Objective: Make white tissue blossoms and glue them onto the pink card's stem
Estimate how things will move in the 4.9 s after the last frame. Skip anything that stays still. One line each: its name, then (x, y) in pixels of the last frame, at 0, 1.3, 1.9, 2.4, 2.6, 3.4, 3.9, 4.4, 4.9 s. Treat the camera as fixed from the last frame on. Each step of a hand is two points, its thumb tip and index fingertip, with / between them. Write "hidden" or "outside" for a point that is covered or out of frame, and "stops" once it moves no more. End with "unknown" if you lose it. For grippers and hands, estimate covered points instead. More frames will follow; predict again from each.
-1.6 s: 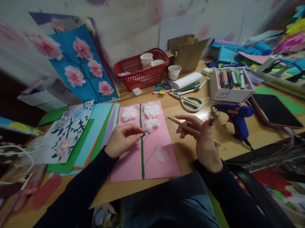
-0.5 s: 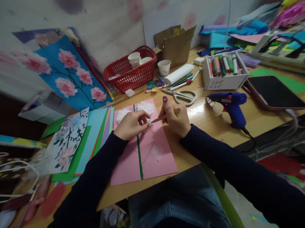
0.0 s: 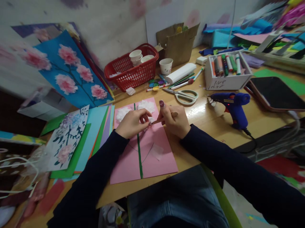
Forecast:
wooden craft stick: (164, 118) (177, 131) (176, 137) (178, 136) (184, 135) (177, 138) (175, 121) (162, 113) (165, 113)
white tissue piece: (157, 151) (157, 151) (155, 151) (154, 149) (153, 149) (151, 146) (140, 134) (146, 126) (150, 122)
left hand: (146, 122)/(152, 118) (157, 148)/(154, 148) (155, 152)/(155, 141) (154, 153)/(153, 139) (154, 152)/(153, 137) (152, 148)/(150, 133) (140, 136)/(136, 123) (147, 130)/(144, 115) (147, 125)/(146, 110)
right hand: (159, 102)/(159, 122) (177, 126)/(172, 129) (172, 123)/(167, 141) (175, 122)/(169, 139) (183, 120)/(175, 137) (174, 124)/(167, 141) (168, 107)/(162, 126) (155, 104)/(154, 120) (158, 103)/(156, 119)

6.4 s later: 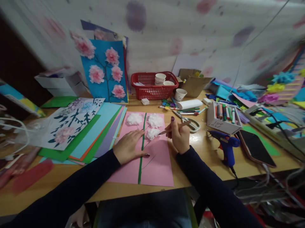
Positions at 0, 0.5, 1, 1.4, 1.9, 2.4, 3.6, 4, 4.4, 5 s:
wooden craft stick: (174, 128) (179, 127) (175, 119) (181, 121) (182, 120) (191, 134) (188, 161) (163, 170) (170, 166) (159, 164)
stack of white tissue squares: (145, 101) (145, 101) (145, 101) (142, 102) (137, 102) (129, 134) stops
white tissue piece: hidden hidden hidden hidden hidden hidden (118, 132) (145, 154) (150, 154) (129, 153)
right hand: (172, 118)/(166, 131) (182, 117)/(176, 127) (179, 109)/(173, 120) (183, 110)/(175, 122) (183, 110)/(175, 122) (186, 125)/(179, 127) (187, 154)/(173, 151) (149, 167)/(151, 169) (156, 162)/(162, 169) (146, 161)/(152, 167)

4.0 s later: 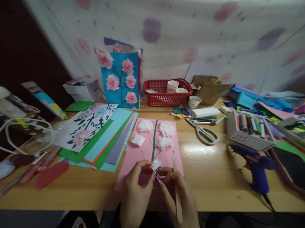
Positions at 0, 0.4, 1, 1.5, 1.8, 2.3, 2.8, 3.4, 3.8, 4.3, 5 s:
wooden craft stick: (177, 187) (185, 183) (172, 179) (175, 187) (183, 193) (190, 191) (192, 195) (181, 193) (176, 179) (171, 186) (181, 194)
white tissue piece: (156, 165) (162, 166) (140, 162) (150, 173) (156, 181) (162, 177) (164, 173) (155, 171) (150, 167) (150, 164) (158, 171)
left hand: (151, 171)/(152, 165) (155, 181)/(156, 164) (138, 166)/(125, 152) (146, 179)/(136, 155) (152, 186)/(151, 159) (158, 187)/(160, 165) (159, 183)/(152, 161) (150, 177)/(143, 157) (126, 163)/(123, 154) (144, 171)/(151, 165) (149, 182)/(158, 168)
right hand: (161, 180)/(162, 183) (168, 176)/(176, 185) (158, 174)/(164, 181) (156, 183)/(166, 193) (163, 188)/(175, 200) (170, 182)/(181, 194) (172, 184)/(183, 200) (163, 182)/(174, 199) (159, 169)/(171, 183) (154, 174)/(166, 190) (160, 183)/(173, 198)

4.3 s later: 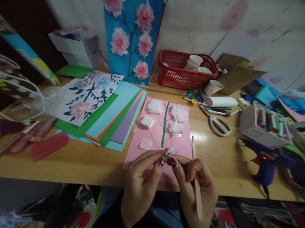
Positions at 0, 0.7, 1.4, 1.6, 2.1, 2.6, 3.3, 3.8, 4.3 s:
wooden craft stick: (196, 179) (209, 189) (222, 193) (221, 191) (221, 191) (212, 184) (238, 207) (241, 211) (230, 196)
white tissue piece: (169, 152) (179, 161) (188, 166) (187, 167) (186, 170) (182, 163) (177, 159) (181, 161) (184, 152)
left hand: (162, 158)/(171, 153) (167, 171)/(180, 158) (178, 174)/(190, 163) (179, 171)/(184, 164) (179, 173)/(180, 176) (181, 165)/(178, 169) (176, 159)/(175, 162) (179, 165)/(175, 167) (185, 186)/(180, 187)
right hand: (174, 163)/(188, 181) (182, 174)/(198, 192) (194, 175)/(210, 196) (195, 175)/(210, 192) (195, 176)/(211, 193) (188, 172)/(202, 184) outside/(229, 203) (251, 193)/(216, 187) (234, 181)/(209, 176)

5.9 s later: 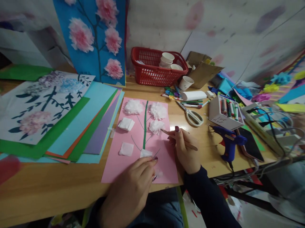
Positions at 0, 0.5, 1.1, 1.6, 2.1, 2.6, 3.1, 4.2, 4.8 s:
wooden craft stick: (179, 140) (184, 136) (185, 145) (192, 146) (196, 141) (217, 176) (213, 172) hidden (202, 165)
white tissue piece: (159, 174) (159, 174) (159, 174) (159, 174) (159, 174) (168, 148) (174, 151) (170, 150) (174, 138)
left hand: (150, 175)/(162, 170) (150, 174)/(161, 170) (162, 166)/(169, 163) (167, 164)/(171, 162) (167, 165)/(172, 159) (161, 148)/(163, 151) (171, 147)/(169, 149) (169, 154)/(171, 145) (156, 160)/(162, 147)
right hand: (176, 128)/(168, 137) (183, 123)/(172, 132) (176, 140)/(172, 141) (188, 135)/(178, 140) (195, 128)/(181, 135) (228, 162)/(197, 164) (223, 160)/(197, 161) unknown

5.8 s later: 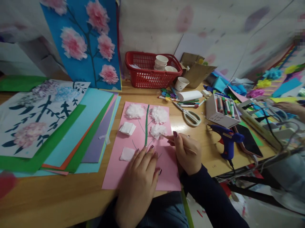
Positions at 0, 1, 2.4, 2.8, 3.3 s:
wooden craft stick: (179, 143) (209, 148) (216, 189) (221, 199) (219, 196)
white tissue piece: (127, 155) hidden (160, 161) (162, 164) (164, 167)
left hand: (156, 167)/(159, 155) (147, 165)/(152, 151) (155, 164)/(152, 149) (155, 166)/(159, 150) (158, 168)/(163, 154)
right hand: (174, 134)/(167, 139) (212, 127)/(192, 143) (222, 175)/(199, 182) (241, 197)/(205, 187) (218, 177)/(192, 185)

